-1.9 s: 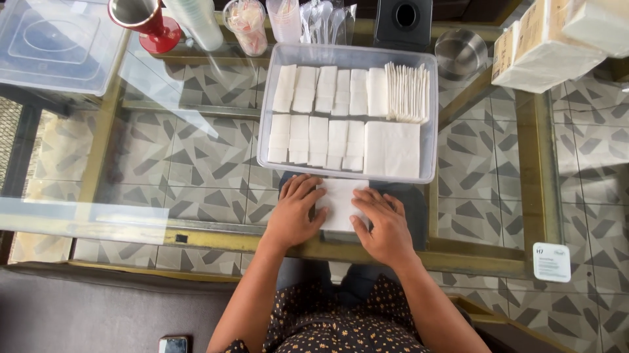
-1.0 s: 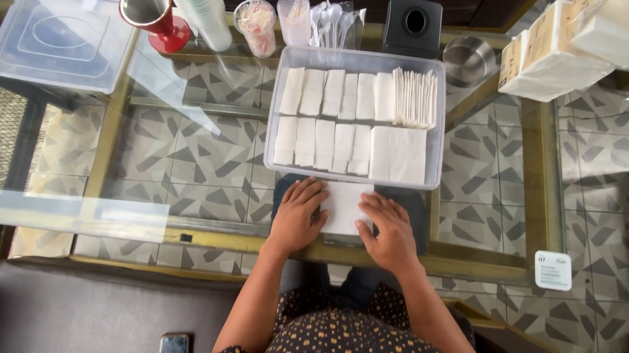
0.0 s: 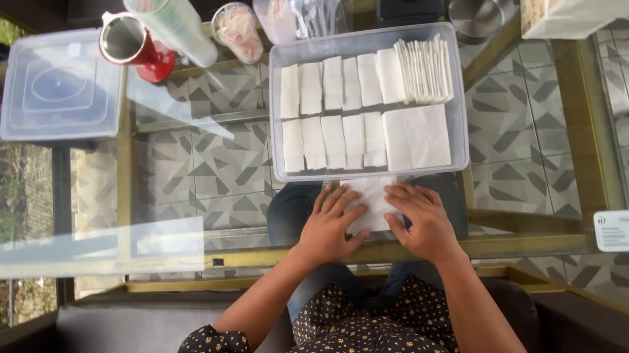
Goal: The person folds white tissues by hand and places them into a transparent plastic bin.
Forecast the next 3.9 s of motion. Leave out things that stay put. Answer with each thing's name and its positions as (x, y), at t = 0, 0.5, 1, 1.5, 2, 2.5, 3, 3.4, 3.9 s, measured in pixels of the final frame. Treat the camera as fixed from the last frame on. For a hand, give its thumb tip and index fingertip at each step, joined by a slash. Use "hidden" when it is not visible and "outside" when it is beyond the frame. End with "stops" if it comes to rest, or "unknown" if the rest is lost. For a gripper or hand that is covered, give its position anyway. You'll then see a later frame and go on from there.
left hand: (364, 233)/(365, 208) (368, 222)/(365, 200) (364, 212)/(362, 199) (367, 226)/(364, 212) (368, 227)/(361, 220) (366, 228)/(361, 222) (356, 229)/(357, 221) stops
right hand: (385, 216)/(384, 198) (391, 208)/(390, 197) (390, 222)/(390, 209) (389, 213)/(392, 213) (386, 232)/(391, 219) (390, 223)/(393, 223) (393, 221)/(395, 223) (394, 224)/(393, 217) (391, 228)/(389, 220)

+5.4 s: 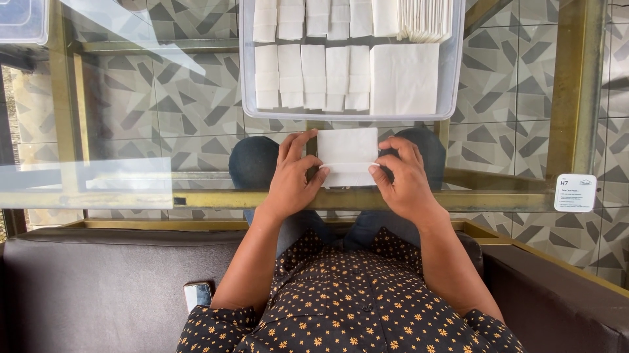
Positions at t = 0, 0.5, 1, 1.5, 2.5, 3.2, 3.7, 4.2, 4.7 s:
left hand: (326, 169)/(321, 168) (325, 170)/(318, 171) (326, 171)/(317, 171) (326, 170)/(317, 171) (327, 171)/(328, 170) (327, 170)/(327, 170) (328, 170)/(328, 169) (326, 171)/(326, 169) (373, 208)/(363, 173)
right hand: (370, 167)/(379, 170) (370, 167)/(383, 173) (371, 165)/(383, 172) (371, 165)/(383, 172) (374, 167)/(380, 168) (353, 196)/(359, 172) (344, 196)/(356, 161) (357, 196)/(372, 162) (361, 197)/(373, 162)

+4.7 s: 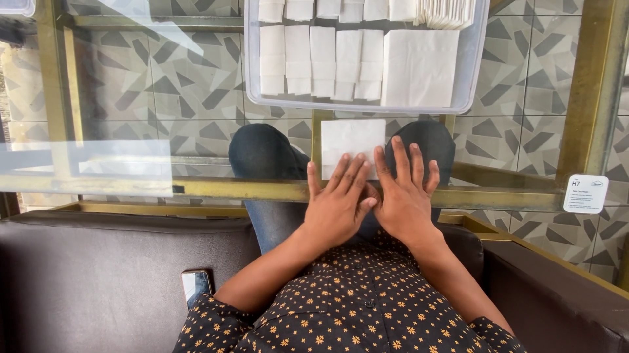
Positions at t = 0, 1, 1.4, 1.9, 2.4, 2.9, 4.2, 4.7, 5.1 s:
left hand: (376, 199)/(367, 163) (338, 181)/(337, 166) (334, 180)/(333, 170) (329, 176)/(332, 159) (329, 177)/(332, 164) (330, 178)/(326, 162) (345, 200)/(337, 159) (342, 198)/(333, 159) (339, 197)/(331, 159)
right hand: (364, 187)/(377, 151) (381, 166)/(384, 146) (351, 169)/(351, 160) (347, 170)/(344, 164) (364, 156)/(355, 152) (360, 164)/(360, 156) (341, 188)/(344, 160) (361, 192)/(374, 149) (359, 190)/(372, 155)

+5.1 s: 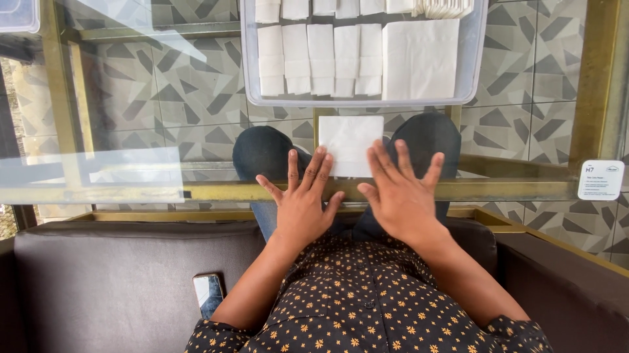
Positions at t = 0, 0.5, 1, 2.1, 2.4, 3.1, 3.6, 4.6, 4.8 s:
white tissue: (351, 146) (353, 152) (352, 154) (350, 157) (346, 165) (358, 166) (350, 150) (349, 144) (349, 141)
left hand: (339, 194)/(329, 156) (342, 195)/(332, 160) (336, 191)/(333, 160) (342, 195)/(333, 166) (318, 189)/(324, 166) (332, 165)/(321, 130) (336, 163)/(341, 144) (335, 168)/(330, 167) (335, 169)/(330, 167)
right hand: (358, 186)/(370, 150) (345, 169)/(356, 132) (329, 180)/(340, 141) (343, 202)/(346, 163) (342, 207)/(339, 179) (367, 163)/(392, 140) (368, 153)/(368, 147) (353, 182)/(357, 161) (358, 171)/(360, 165)

